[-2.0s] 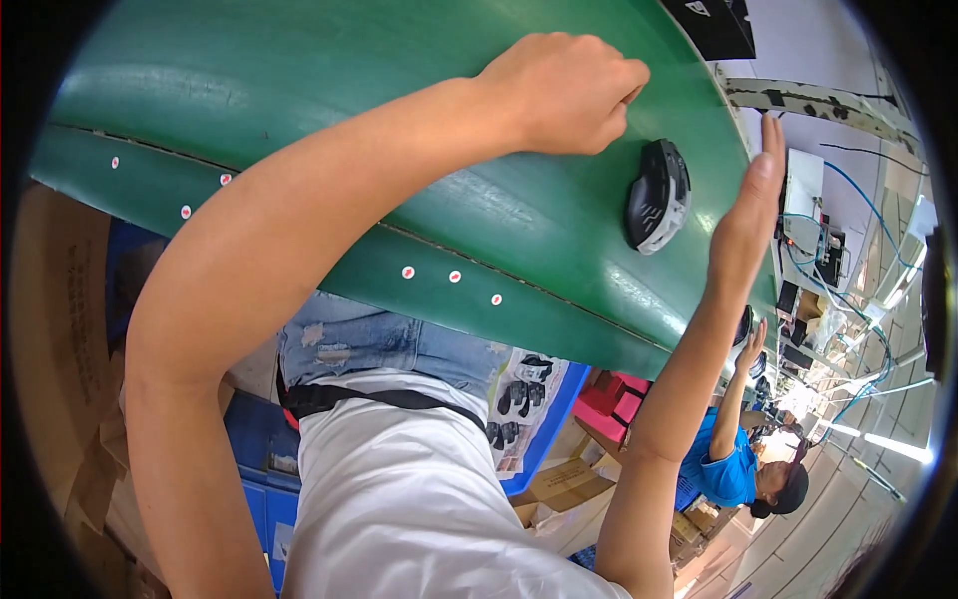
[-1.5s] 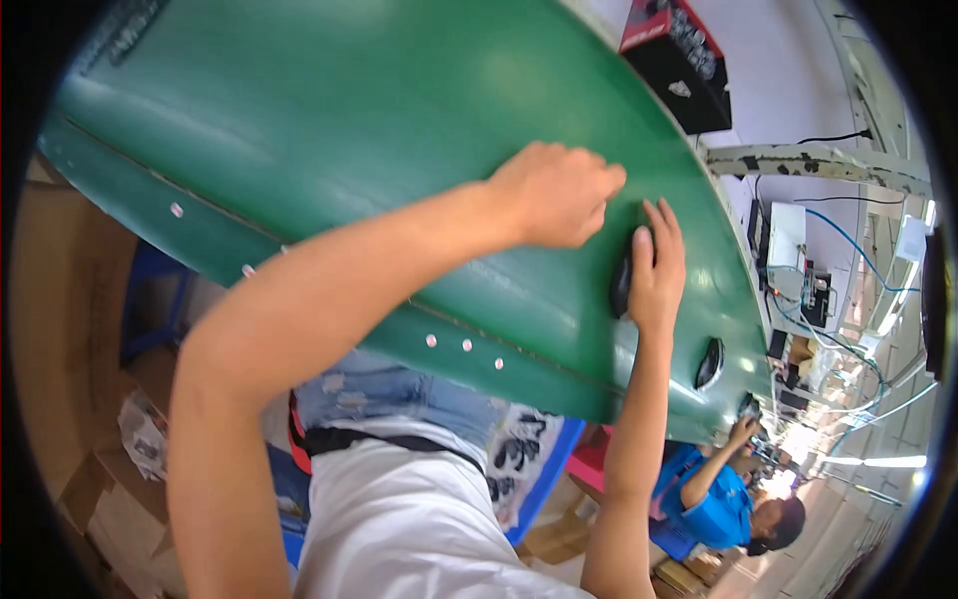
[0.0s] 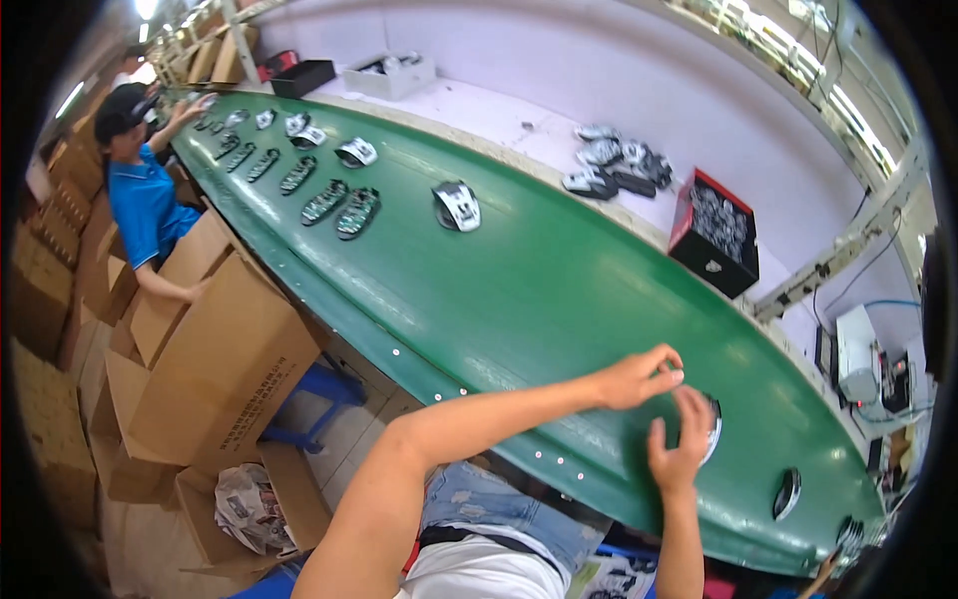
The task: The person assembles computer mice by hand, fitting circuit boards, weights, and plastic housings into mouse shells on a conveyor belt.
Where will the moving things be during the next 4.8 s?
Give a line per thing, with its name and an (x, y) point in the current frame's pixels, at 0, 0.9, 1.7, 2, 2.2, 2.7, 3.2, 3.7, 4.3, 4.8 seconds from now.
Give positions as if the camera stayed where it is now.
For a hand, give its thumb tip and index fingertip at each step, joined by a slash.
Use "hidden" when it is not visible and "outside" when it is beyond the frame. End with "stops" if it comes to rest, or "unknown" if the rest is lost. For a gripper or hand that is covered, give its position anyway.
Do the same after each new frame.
mouse base with green circuit board: (356, 213) (400, 239) (662, 410) (648, 390) (646, 390) (643, 391) (643, 394) stops
small round scroll wheel: hidden (636, 400) (660, 388) (643, 392) (643, 391) (637, 382) (640, 396) (648, 402) (655, 383) (653, 382)
left hand: (676, 380)/(674, 367) (405, 253)/(395, 223) (612, 418)/(646, 358) (609, 405)/(634, 350) (612, 407)/(636, 352) (612, 408)/(637, 354) (612, 407)/(638, 355) stops
right hand: (658, 425)/(678, 393) (624, 399)/(645, 409) (661, 385)/(662, 372) (643, 402)/(644, 378) (646, 401)/(647, 378) (651, 394)/(653, 379) (630, 403)/(645, 388) (645, 418)/(654, 385) (652, 396)/(661, 365) (651, 395)/(661, 374)

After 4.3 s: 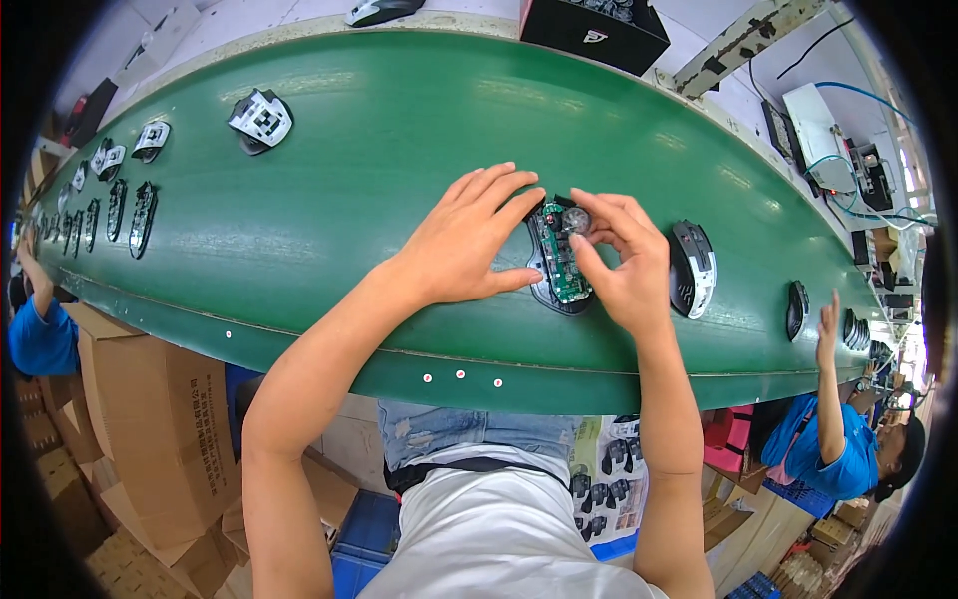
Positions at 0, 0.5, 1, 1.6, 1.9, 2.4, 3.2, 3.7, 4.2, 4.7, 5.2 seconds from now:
mouse base with green circuit board: (560, 256) (558, 262) (565, 267) (566, 274) (566, 282) (557, 293) (557, 293) (557, 293) (557, 293) (551, 297) (577, 296)
black and silver mouse top shell: (260, 121) (260, 121) (260, 121) (260, 121) (260, 121) (319, 115) (605, 273) (643, 246) (572, 254) (578, 265) (601, 270)
small round scroll wheel: (575, 222) (572, 221) (574, 228) (561, 236) hidden hidden hidden hidden hidden hidden hidden
left hand: (529, 275)/(538, 193) (532, 277)/(543, 197) (541, 281)/(551, 204) (533, 291)/(545, 200) (516, 267)/(521, 180) (340, 120)/(319, 93) (512, 260)/(540, 201) (492, 191)/(494, 174) (505, 203)/(505, 187) (520, 213)/(522, 199) (508, 193)/(509, 181)
right hand: (577, 240)/(575, 195) (576, 238)/(578, 207) (580, 239)/(575, 211) (562, 246)/(572, 205) (575, 230)/(576, 211) (573, 222)/(578, 201) (556, 305)/(588, 185) (622, 244)/(653, 168) (557, 258)/(579, 205) (590, 239)/(588, 203) (615, 239)/(601, 217)

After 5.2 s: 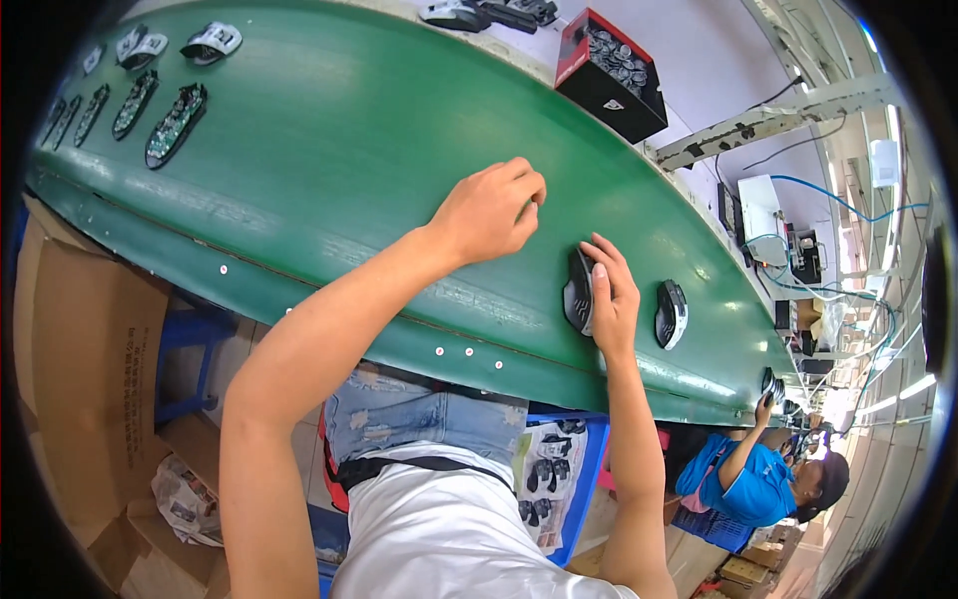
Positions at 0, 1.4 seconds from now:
black and silver mouse top shell: (582, 288) (639, 293)
left hand: (528, 210)/(531, 202) (454, 48)/(430, 12)
right hand: (597, 265)/(587, 247) (474, 212)/(480, 183)

